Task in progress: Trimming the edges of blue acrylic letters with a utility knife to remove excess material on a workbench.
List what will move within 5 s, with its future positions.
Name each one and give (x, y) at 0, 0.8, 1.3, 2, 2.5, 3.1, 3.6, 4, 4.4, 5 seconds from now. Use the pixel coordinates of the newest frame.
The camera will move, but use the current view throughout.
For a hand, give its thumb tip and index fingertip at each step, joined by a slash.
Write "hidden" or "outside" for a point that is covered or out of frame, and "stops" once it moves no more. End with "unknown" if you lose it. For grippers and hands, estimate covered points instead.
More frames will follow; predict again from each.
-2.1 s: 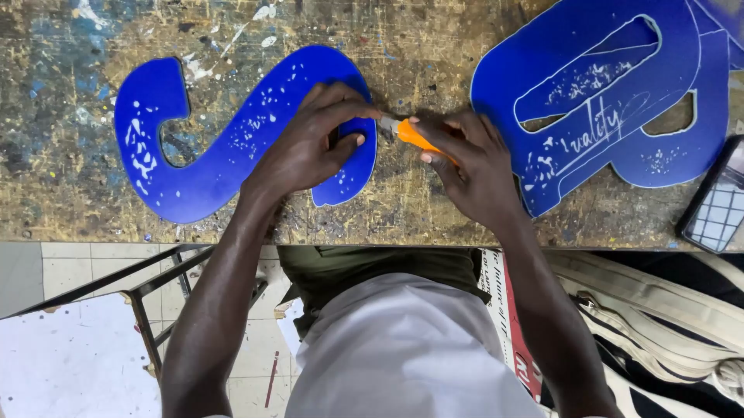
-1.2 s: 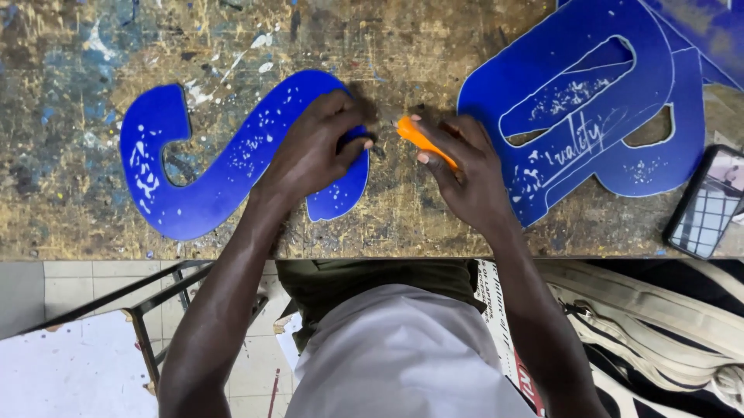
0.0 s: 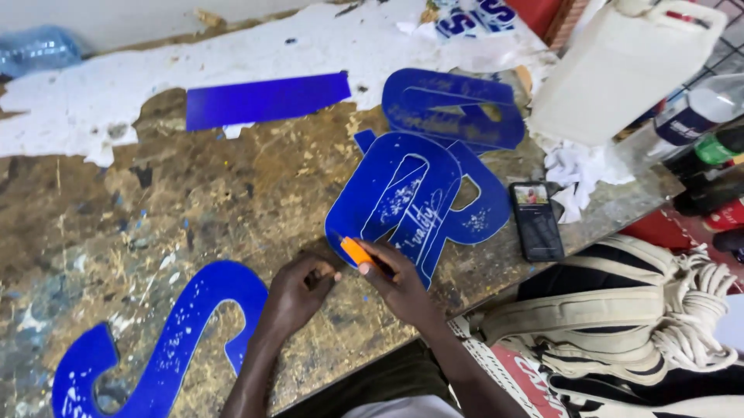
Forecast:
blue acrylic letter S: (172, 348) (172, 348) (172, 348) (172, 348) (168, 365) stops
orange utility knife: (362, 258) (369, 276) (343, 288) (324, 308) (314, 299) stops
left hand: (330, 274)/(336, 269) (350, 274)/(335, 286) (312, 297)/(320, 289) (244, 267)/(240, 244) (262, 319)/(261, 306) (262, 320)/(263, 313) (262, 319)/(269, 311) stops
right hand: (361, 266)/(355, 242) (368, 278)/(360, 255) (342, 286)/(335, 265) (316, 315)/(294, 293) (300, 318)/(284, 313) stops

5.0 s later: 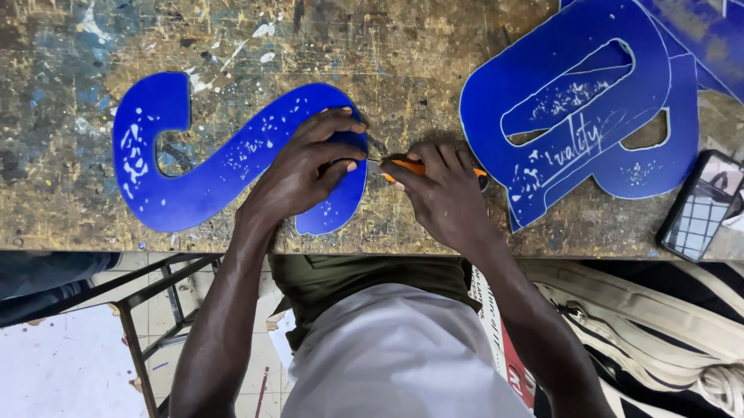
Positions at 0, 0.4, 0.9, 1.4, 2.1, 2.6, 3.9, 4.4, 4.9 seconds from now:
blue acrylic letter S: (239, 158) (239, 157) (239, 156) (241, 158) (244, 160) (242, 160) (247, 143) (269, 161) (266, 160)
orange utility knife: (427, 170) (427, 170) (426, 169) (426, 169) (451, 145) (418, 159) (421, 148) (420, 140) (417, 136)
left hand: (358, 163)/(371, 158) (357, 164)/(370, 164) (355, 162)/(373, 162) (357, 160)/(375, 158) (358, 164)/(350, 107) (366, 160)/(334, 116) (363, 165)/(352, 134) (387, 140)/(378, 113) (387, 146)/(371, 113)
right hand: (400, 179)/(384, 167) (398, 181)/(384, 170) (400, 179)/(386, 165) (402, 178)/(386, 164) (474, 125)/(449, 113) (419, 157)/(427, 115) (426, 169)/(429, 133) (419, 157)/(419, 120) (421, 151)/(415, 110)

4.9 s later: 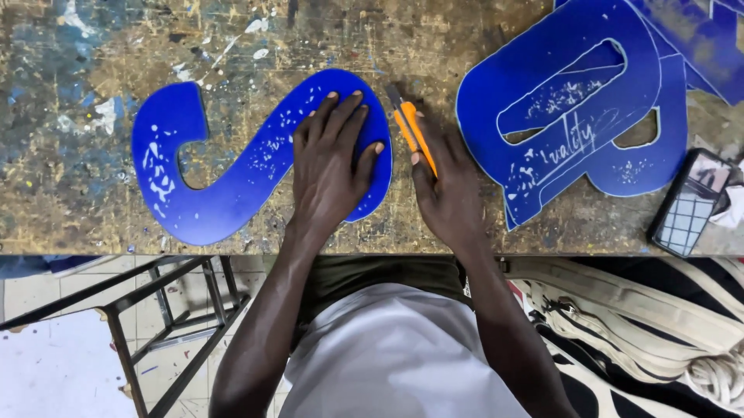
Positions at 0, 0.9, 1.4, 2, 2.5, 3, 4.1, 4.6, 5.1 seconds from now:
orange utility knife: (415, 136) (414, 139) (411, 137) (413, 141) (413, 145) (427, 153) (422, 164) (479, 116) (457, 117)
left hand: (383, 145)/(367, 112) (380, 144)/(363, 110) (379, 143)/(363, 111) (377, 142)/(362, 106) (377, 141)/(362, 106) (375, 142)/(365, 104) (393, 136)/(383, 112) (348, 112)/(341, 92) (366, 121)/(359, 99)
right hand: (418, 151)/(412, 109) (422, 155)/(408, 116) (423, 154)/(405, 115) (426, 166)/(410, 120) (428, 171)/(413, 125) (433, 156)/(434, 138) (459, 219)/(433, 136) (526, 144)/(489, 101) (502, 124)/(457, 93)

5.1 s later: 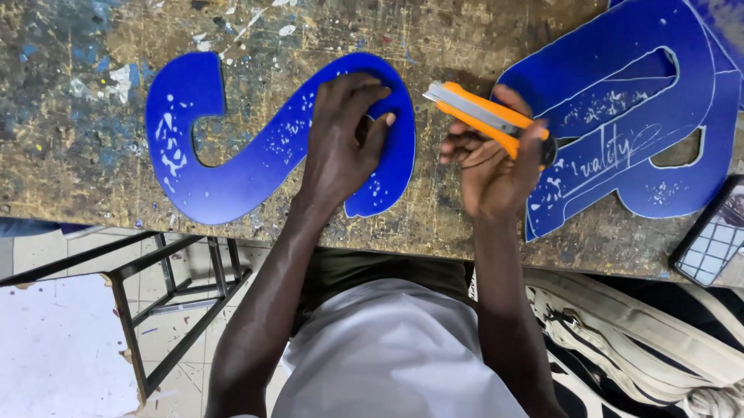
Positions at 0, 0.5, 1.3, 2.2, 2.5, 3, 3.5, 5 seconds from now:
orange utility knife: (491, 120) (467, 128) (462, 128) (456, 134) (450, 137) (447, 140) (449, 148) (452, 153)
left hand: (392, 114)/(387, 90) (396, 116)/(388, 81) (376, 104)/(378, 94) (386, 114)/(399, 88) stops
right hand: (540, 134)/(493, 93) (471, 132)/(462, 110) (461, 133)/(459, 111) (451, 144)/(453, 120) (444, 151)/(446, 127) (441, 154)/(444, 127) (442, 162)/(447, 137) (443, 163)/(452, 140)

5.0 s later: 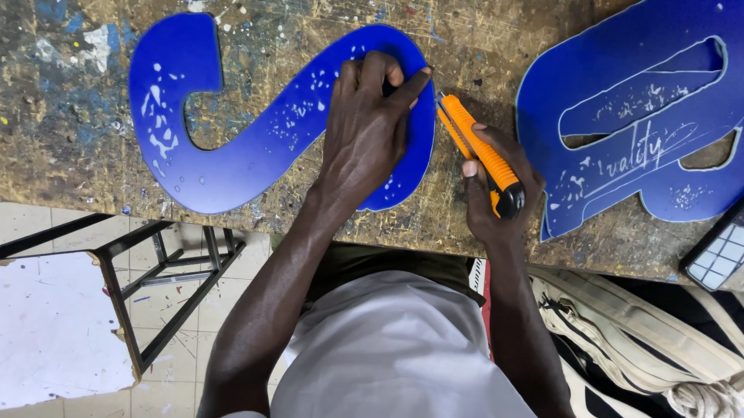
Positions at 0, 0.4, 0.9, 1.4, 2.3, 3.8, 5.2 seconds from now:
blue acrylic letter S: (282, 121) (283, 120) (283, 121) (284, 121) (291, 136) (369, 149) (364, 145)
orange utility knife: (479, 151) (475, 154) (474, 165) (475, 175) (516, 171) (438, 139) (430, 141)
left hand: (408, 97)/(422, 69) (412, 96)/(423, 67) (409, 95)/(424, 66) (412, 95)/(425, 67) (413, 153)/(438, 125) (362, 132)/(347, 50) (365, 122)/(364, 79)
right hand: (469, 162)/(480, 136) (462, 167)/(472, 138) (464, 176)/(471, 150) (463, 187)/(472, 160) (535, 189)/(529, 147) (433, 150)/(427, 116) (426, 152)/(426, 119)

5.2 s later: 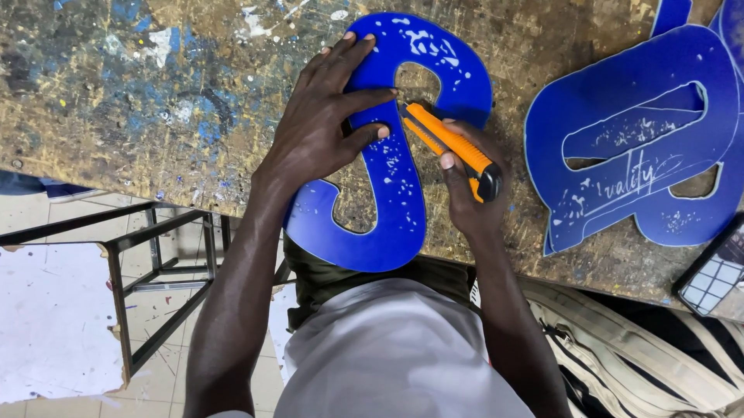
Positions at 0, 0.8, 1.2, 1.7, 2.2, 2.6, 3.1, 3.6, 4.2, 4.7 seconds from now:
orange utility knife: (451, 147) (447, 166) (454, 170) (455, 171) (455, 171) (456, 173) (452, 175) (453, 179) (453, 186) (456, 192)
left hand: (391, 129)/(392, 92) (390, 126)/(392, 91) (392, 125)/(393, 90) (392, 125)/(394, 89) (392, 126)/(394, 88) (391, 125)/(392, 88) (405, 115)/(396, 89) stops
right hand: (447, 156)/(447, 129) (436, 176)/(440, 147) (447, 181)/(449, 153) (450, 183)/(454, 154) (450, 183)/(454, 155) (448, 184)/(452, 155) (444, 186)/(449, 158) (444, 190)/(447, 164) (443, 199)/(447, 169) (447, 204)/(450, 176)

